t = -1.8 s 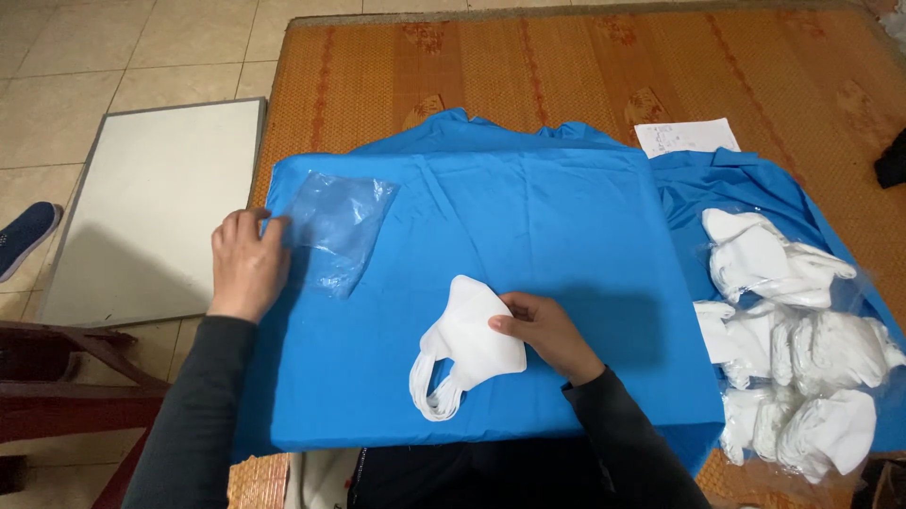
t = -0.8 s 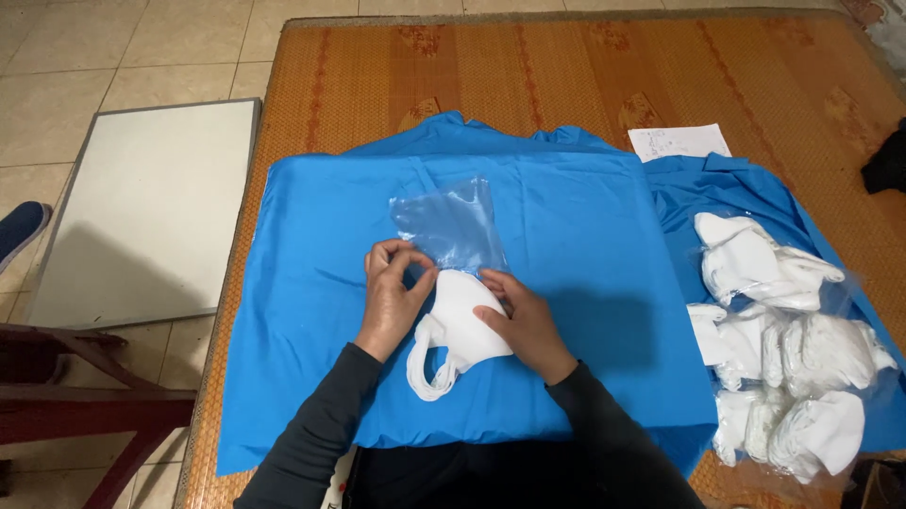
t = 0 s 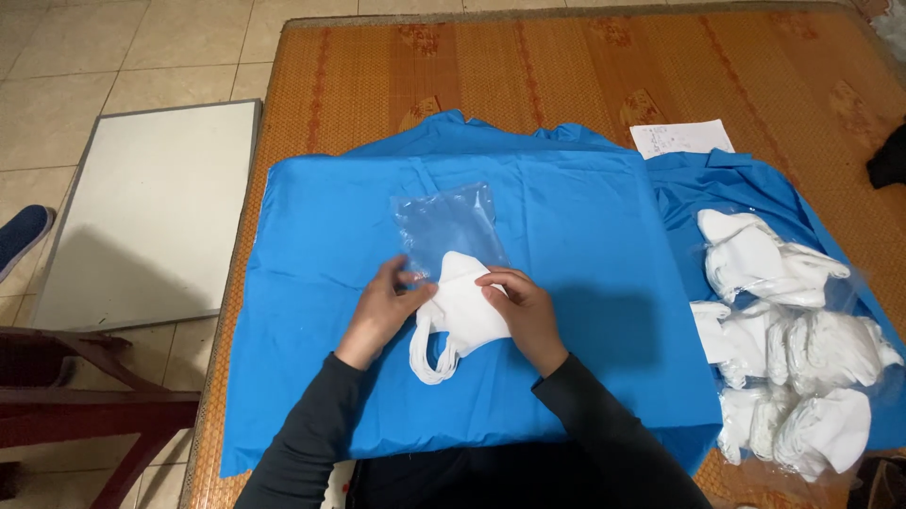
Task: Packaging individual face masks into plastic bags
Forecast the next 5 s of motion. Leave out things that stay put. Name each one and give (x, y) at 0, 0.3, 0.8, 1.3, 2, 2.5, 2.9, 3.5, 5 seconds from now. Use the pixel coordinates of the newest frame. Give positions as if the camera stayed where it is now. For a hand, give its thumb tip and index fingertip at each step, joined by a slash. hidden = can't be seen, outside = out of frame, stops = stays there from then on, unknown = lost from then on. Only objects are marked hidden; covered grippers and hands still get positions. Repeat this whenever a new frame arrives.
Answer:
stack of white face masks: (463, 308) (455, 303) (444, 295) (456, 273) (440, 224) (435, 217) (441, 230) stops
left hand: (439, 285)/(402, 260) (435, 291)/(431, 268) (418, 281)/(423, 269) (420, 291)/(426, 276) (418, 299)/(394, 255) (419, 306)/(413, 247) (389, 300)/(392, 279) (438, 276)/(416, 235) (410, 283)/(407, 249)
right hand: (482, 290)/(477, 281) (468, 313)/(469, 272) (484, 301)/(452, 273) (487, 277)/(438, 263) (452, 249)/(413, 215) (437, 246)/(405, 207) (456, 285)/(443, 244) (446, 279)/(446, 241) (442, 335)/(424, 300)

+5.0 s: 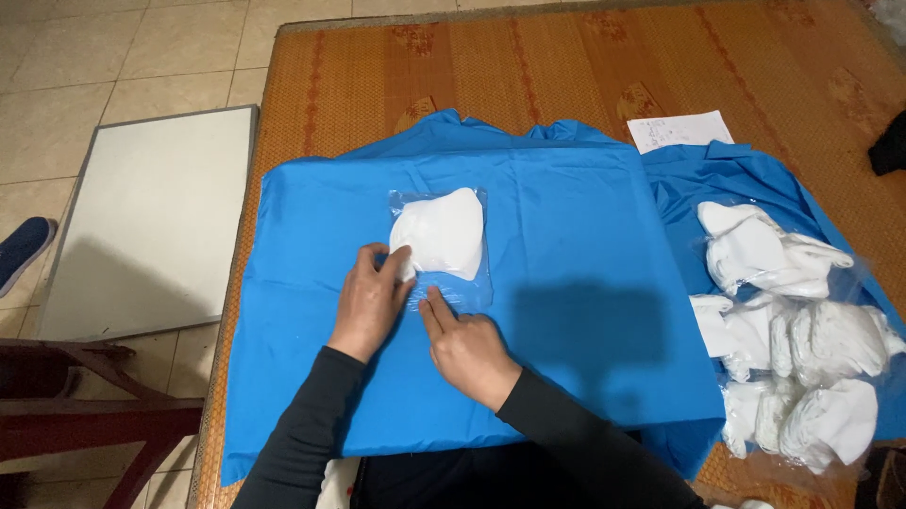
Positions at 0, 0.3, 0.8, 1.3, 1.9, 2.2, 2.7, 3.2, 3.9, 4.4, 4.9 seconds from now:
stack of white face masks: (439, 235) (445, 233) (453, 237) (445, 250) (444, 250) (443, 250) (443, 254) (518, 340) (713, 505) (681, 485) (681, 485)
clear plastic bag: (440, 247) (445, 247) (451, 253) (445, 265) (444, 253) (443, 253) (442, 257) (514, 344) outside (681, 486) (681, 486)
left hand: (408, 285)/(404, 251) (433, 284)/(437, 240) (440, 272)/(449, 239) (416, 298)/(427, 286) (417, 293)/(408, 293) (418, 286)/(405, 287) (421, 282)/(423, 275) (489, 388)/(487, 345) (437, 382)/(448, 363) (441, 390)/(450, 371) (440, 394)/(449, 378)
right hand: (440, 337)/(421, 302) (443, 338)/(426, 303) (450, 343)/(432, 316) (514, 333)/(474, 308) (491, 275)/(490, 280) (484, 278)/(487, 282) (489, 271)/(497, 279) (542, 358)/(548, 305) (721, 506)/(728, 484) (690, 361)/(689, 362) (688, 346)/(705, 317)

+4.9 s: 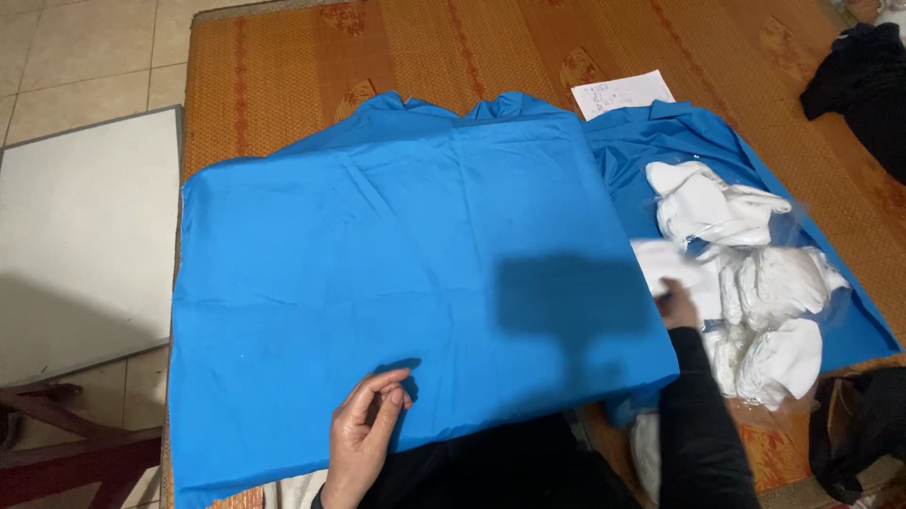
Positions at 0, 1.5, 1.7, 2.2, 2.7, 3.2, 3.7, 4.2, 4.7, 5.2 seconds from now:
clear plastic bag: (672, 273) (385, 266) (394, 262) (268, 261) (256, 260) (245, 251) stops
stack of white face masks: (671, 273) (351, 295) (353, 303) (422, 274) (507, 215) (489, 220) stops
white face mask: hidden hidden hidden hidden hidden (553, 185) (541, 185) (430, 234) (429, 244) (429, 243)
left hand: (398, 391)/(407, 373) (369, 222)/(373, 217) (380, 218)/(385, 208) (232, 191)/(233, 194) (350, 273)/(320, 223) (312, 278)/(329, 243) (379, 273)/(388, 253) (385, 260)/(375, 229) (366, 265)/(380, 251) (369, 268)/(380, 254)
right hand: (646, 305)/(659, 275) (462, 288)/(474, 211) (442, 298)/(463, 214) (532, 229)/(528, 197) (564, 191)/(582, 164) (571, 200)/(592, 182) (571, 190)/(577, 192) (471, 237)/(466, 203) (467, 247)/(455, 242) (467, 250)/(456, 240)

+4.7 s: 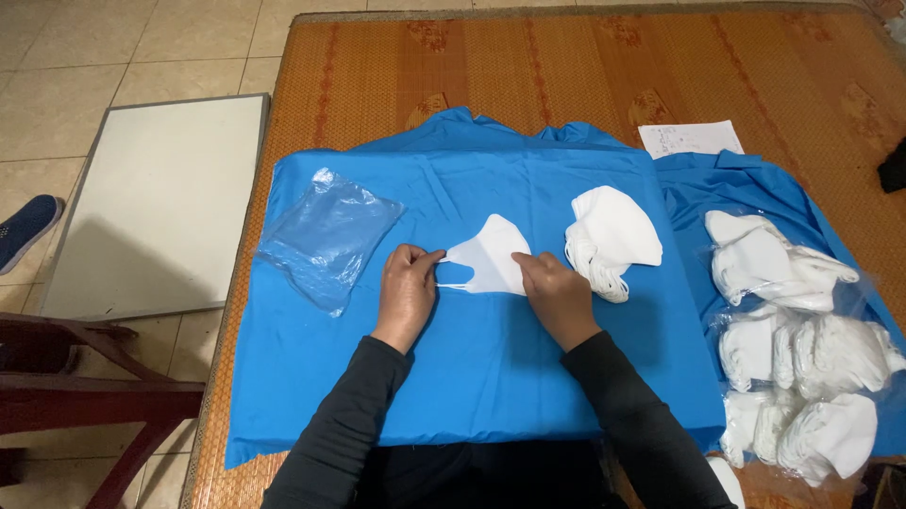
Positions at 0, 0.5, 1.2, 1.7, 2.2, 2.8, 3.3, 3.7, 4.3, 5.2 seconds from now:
white face mask: hidden hidden (617, 225) (611, 222) (592, 226) (499, 246) (491, 257) stops
right hand: (526, 267)/(515, 259) (527, 269)/(517, 258) (631, 240)/(667, 208) (629, 244)/(652, 218) (629, 229)/(632, 227) (532, 259)/(537, 223) (524, 264)/(516, 243) (523, 264)/(515, 257) (633, 233)/(641, 209) (633, 241)/(648, 215)

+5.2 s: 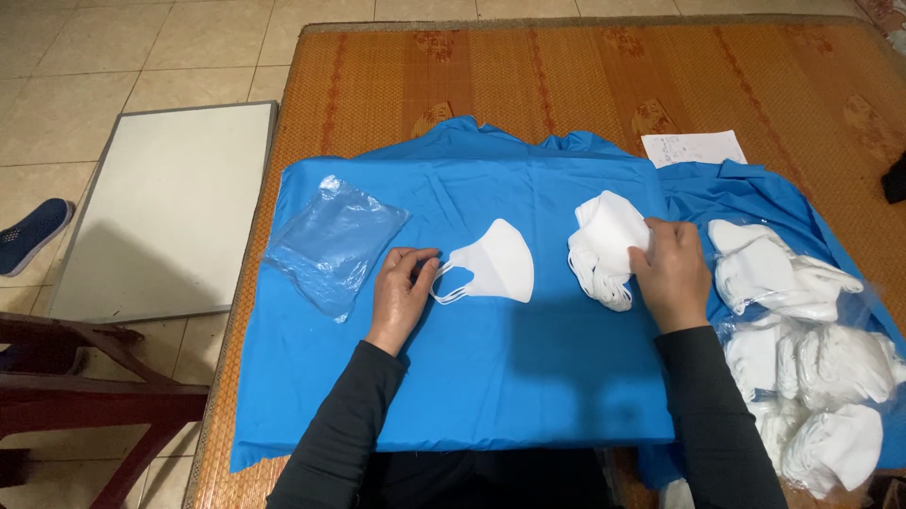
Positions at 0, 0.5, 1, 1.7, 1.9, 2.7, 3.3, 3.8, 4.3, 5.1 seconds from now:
white face mask: (614, 230) (527, 252) (499, 256) (494, 263) (496, 262) (493, 263) (493, 263) (493, 263) hidden hidden
white face mask: hidden hidden hidden hidden hidden (618, 233) (613, 229) (543, 247) (496, 256) (492, 262)
left hand: (433, 262)/(435, 253) (454, 279)/(462, 245) (440, 271)/(444, 249) (433, 274)/(443, 262) (437, 274)/(442, 261) (436, 258)/(432, 249) (436, 256)/(433, 248) (442, 264)/(442, 234) (439, 269)/(441, 248) (440, 278)/(443, 258)
right hand: (636, 249)/(651, 224) (570, 258)/(567, 250) (533, 270)/(539, 234) (522, 274)/(517, 262) (524, 274)/(519, 264) (630, 249)/(663, 213) (634, 249)/(654, 222) (585, 250)/(583, 245) (537, 260)/(536, 234) (528, 268)/(519, 258)

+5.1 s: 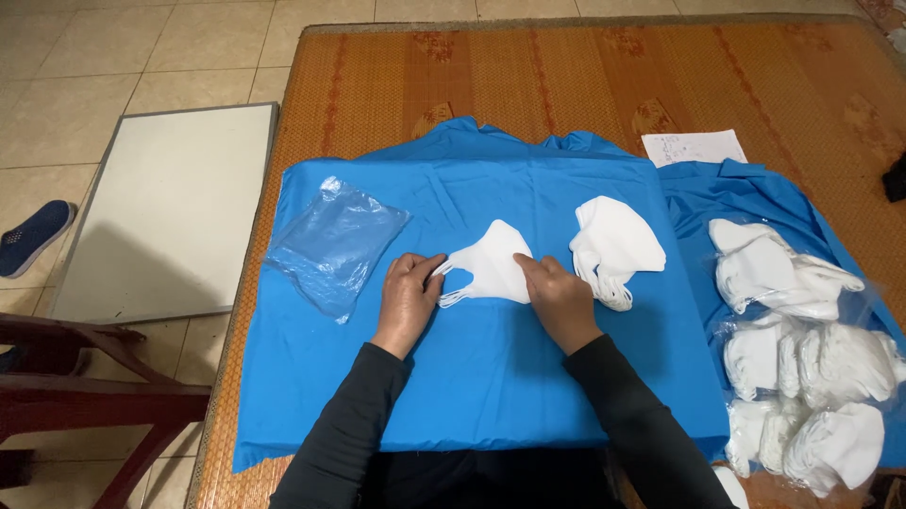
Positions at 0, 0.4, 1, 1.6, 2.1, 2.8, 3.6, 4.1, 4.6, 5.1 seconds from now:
white face mask: hidden hidden (617, 230) (613, 228) (612, 229) (616, 230) (502, 253) (494, 262) stops
left hand: (440, 279)/(443, 259) (438, 260)/(434, 247) (429, 252)/(425, 240) (431, 253)/(425, 238) (431, 254)/(425, 239) (436, 256)/(427, 240) (446, 272)/(451, 251) (439, 279)/(446, 262) (444, 279)/(444, 261) (446, 265)/(438, 256)
right hand: (529, 269)/(519, 259) (579, 240)/(580, 226) (627, 252)/(654, 220) (636, 247)/(653, 217) (635, 248)/(650, 217) (648, 240)/(655, 235) (541, 262)/(544, 233) (528, 271)/(521, 253) (530, 269)/(520, 258) (637, 237)/(643, 210)

